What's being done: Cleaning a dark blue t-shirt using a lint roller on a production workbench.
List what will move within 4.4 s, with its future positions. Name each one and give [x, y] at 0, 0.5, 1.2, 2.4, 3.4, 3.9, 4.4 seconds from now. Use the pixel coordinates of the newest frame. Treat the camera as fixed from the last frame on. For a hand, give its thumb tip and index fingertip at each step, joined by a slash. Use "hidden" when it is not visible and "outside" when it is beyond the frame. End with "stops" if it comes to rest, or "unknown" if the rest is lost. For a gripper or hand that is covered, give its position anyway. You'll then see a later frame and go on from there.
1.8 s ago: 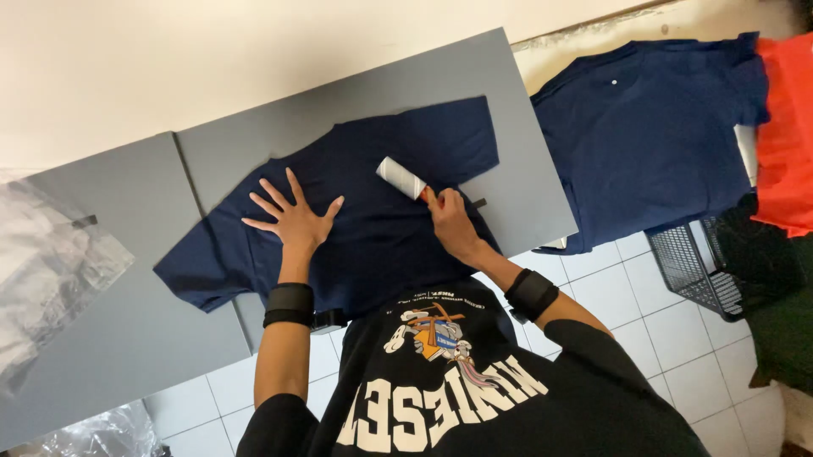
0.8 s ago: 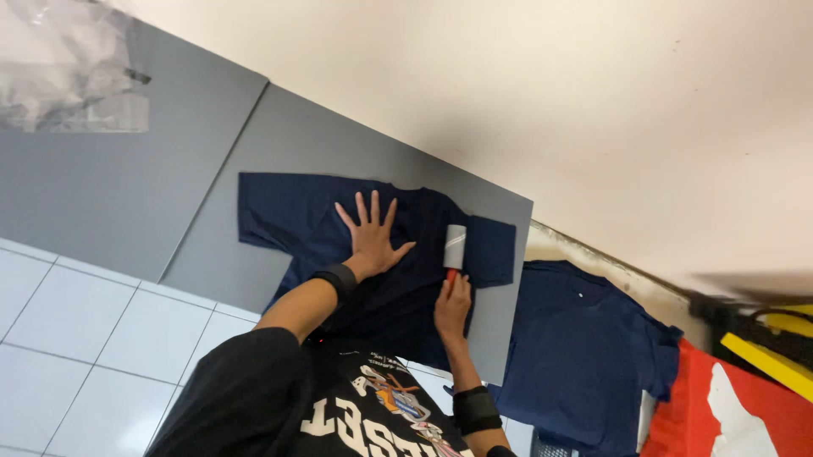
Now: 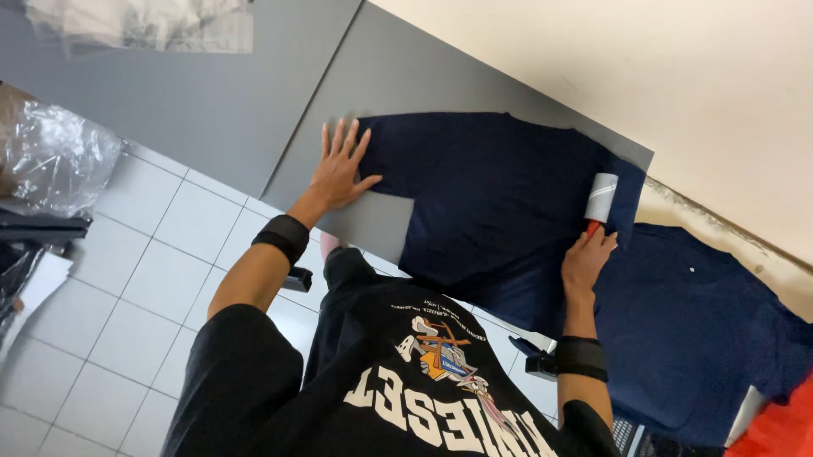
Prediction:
lint roller with orange handle: [600, 203] [506, 196] [512, 208] [501, 198] [523, 173] [472, 171] [469, 176]
dark blue t-shirt: [502, 209] [588, 248] stops
left hand: [380, 178]/[367, 132] [410, 232]/[436, 197] [439, 248]/[465, 215] [446, 246]/[468, 198] [444, 248]/[467, 201] [445, 245]/[463, 195] [447, 215]/[461, 173]
right hand: [584, 232]/[598, 225] [498, 231]/[510, 217] [496, 235]/[505, 232] [497, 231]/[509, 221] [515, 201]/[522, 202] [473, 203]/[480, 199] [475, 207]/[483, 201]

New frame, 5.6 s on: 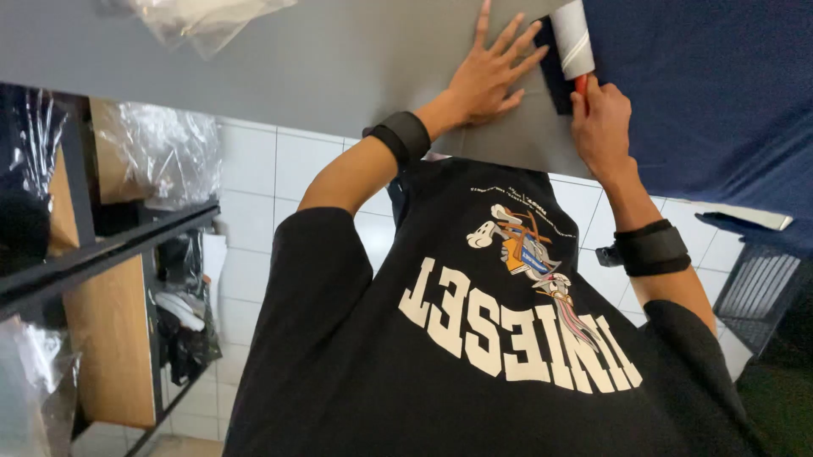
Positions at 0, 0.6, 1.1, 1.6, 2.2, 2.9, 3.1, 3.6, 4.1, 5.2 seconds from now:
lint roller with orange handle: [574, 47] [568, 64] [572, 97] [739, 103] [769, 91] outside [764, 29] outside [672, 113] [708, 5]
dark blue t-shirt: [711, 89] [711, 89] [711, 89] [711, 89] [744, 110] [712, 103] stops
left hand: [523, 93]/[545, 45] [522, 94]/[547, 51] [529, 101]/[554, 56] [535, 94]/[538, 61] [620, 77]/[615, 51] [635, 89]/[627, 19] [629, 91]/[615, 17] [604, 72]/[614, 26] [616, 78]/[628, 30] [615, 83]/[630, 33]
right hand: [577, 93]/[589, 84] [572, 109]/[583, 94] [581, 139]/[595, 124] [706, 143]/[716, 147] [755, 136]/[764, 133] outside [785, 71]/[792, 59] [785, 25]/[794, 6] [721, 127]/[713, 109] [755, 22]/[746, 11]

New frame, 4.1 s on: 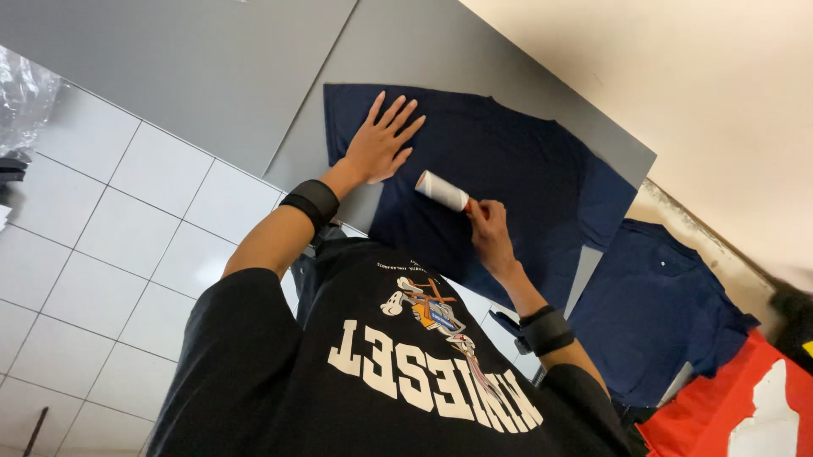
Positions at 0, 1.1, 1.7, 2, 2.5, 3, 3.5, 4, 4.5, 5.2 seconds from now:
lint roller with orange handle: [447, 194] [480, 124] [456, 166] [473, 110] [470, 147] [486, 157] [547, 156] [490, 188] [569, 149] [584, 166]
right hand: [476, 215]/[472, 199] [504, 147]/[500, 137] [486, 188]/[477, 174] [495, 134]/[493, 125] [492, 175]/[491, 160] [499, 188]/[503, 175] [548, 189]/[550, 183] [505, 217]/[509, 203] [563, 184]/[569, 180] [577, 195]/[582, 192]

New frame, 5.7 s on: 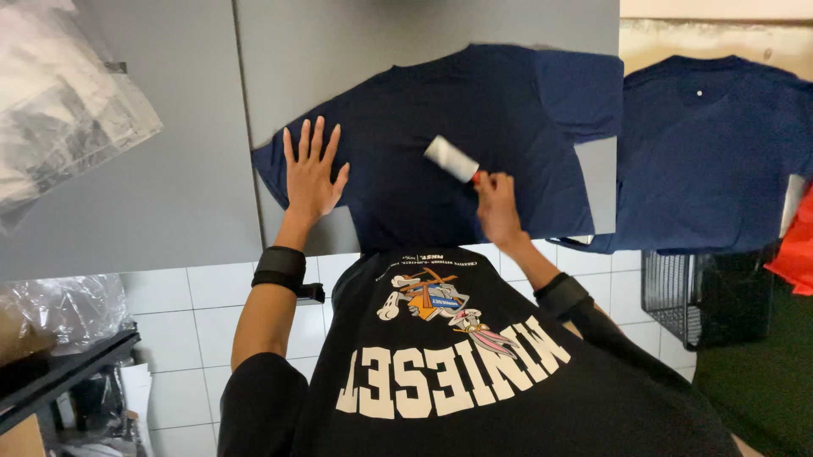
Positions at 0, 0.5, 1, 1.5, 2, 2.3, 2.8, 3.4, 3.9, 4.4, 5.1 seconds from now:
lint roller with orange handle: [457, 163] [475, 127] [493, 99] [445, 205] [558, 121] [516, 177] [515, 172] [434, 63] [526, 50] [535, 13] [444, 168]
dark blue t-shirt: [457, 155] [457, 155] [457, 155] [457, 155] [457, 155] [447, 159] [438, 146] [424, 144] [418, 137] [428, 114] [479, 119]
left hand: [347, 165]/[337, 126] [352, 164]/[337, 125] [360, 169]/[346, 129] [362, 169]/[346, 129] [359, 173]/[339, 137] [407, 138]/[398, 113] [479, 115]/[490, 63] [357, 101]/[316, 60] [342, 92]/[310, 49] [365, 52]/[326, 4] [378, 163]/[360, 120]
right hand: [481, 189]/[479, 175] [492, 162]/[494, 151] [506, 134]/[507, 129] [470, 222]/[469, 210] [556, 153]/[562, 146] [521, 210]/[529, 200] [514, 205]/[527, 203] [461, 88]/[463, 67] [534, 80]/[549, 59] [543, 42]/[560, 13] [463, 192]/[467, 180]

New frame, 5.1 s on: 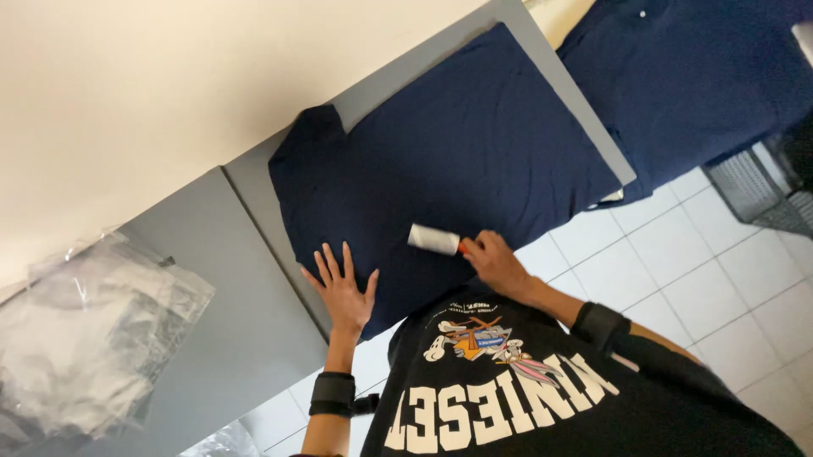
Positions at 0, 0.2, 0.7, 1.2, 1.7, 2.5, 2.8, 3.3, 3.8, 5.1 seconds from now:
lint roller with orange handle: [440, 241] [489, 169] [465, 203] [572, 155] [477, 259] [488, 258] [621, 179] [495, 251] [620, 167] [537, 128]
dark blue t-shirt: [445, 171] [445, 171] [445, 171] [445, 171] [445, 171] [445, 171] [445, 171] [445, 171] [445, 171] [434, 201]
left hand: [376, 268]/[344, 241] [382, 269]/[352, 242] [392, 273]/[362, 242] [401, 273]/[371, 240] [395, 270]/[375, 240] [385, 273]/[393, 244] [403, 271]/[386, 243] [408, 271]/[383, 240] [406, 270]/[382, 240] [398, 261]/[349, 234]
right hand: [467, 255]/[467, 242] [506, 197]/[511, 188] [489, 228]/[492, 222] [577, 184]/[587, 177] [505, 270]/[504, 255] [521, 274]/[519, 258] [624, 205]/[626, 205] [528, 264]/[529, 250] [622, 195]/[623, 198] [552, 151]/[550, 137]

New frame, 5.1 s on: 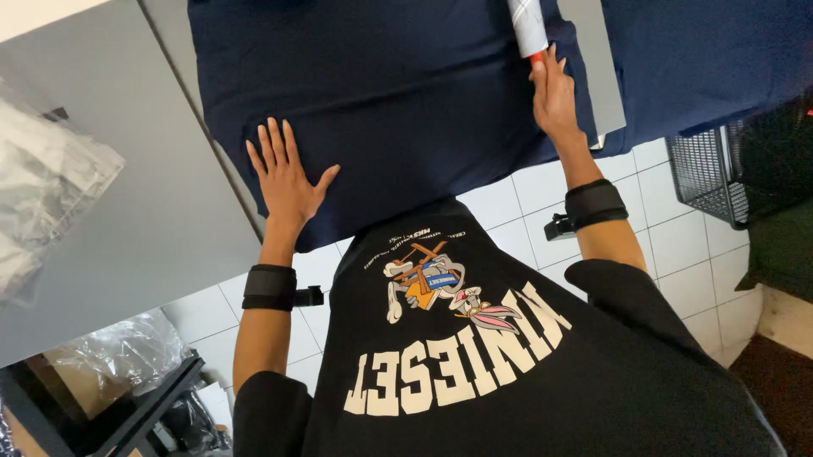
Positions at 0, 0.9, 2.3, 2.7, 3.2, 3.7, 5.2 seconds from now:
lint roller with orange handle: [528, 29] [442, 193] [546, 115] [474, 147] [420, 185] [586, 95] [494, 55]
dark blue t-shirt: [387, 95] [434, 100] stops
left hand: [340, 167]/[283, 123] [325, 213]/[282, 181] [356, 200]/[314, 160] [362, 202]/[312, 161] [362, 205]/[322, 161] [366, 211]/[331, 166] [353, 172]/[320, 136]
right hand: [539, 64]/[541, 46] [467, 212]/[474, 209] [551, 154]/[555, 160] [492, 175]/[496, 179] [446, 207]/[456, 208] [576, 123]/[582, 137] [510, 89]/[520, 84]

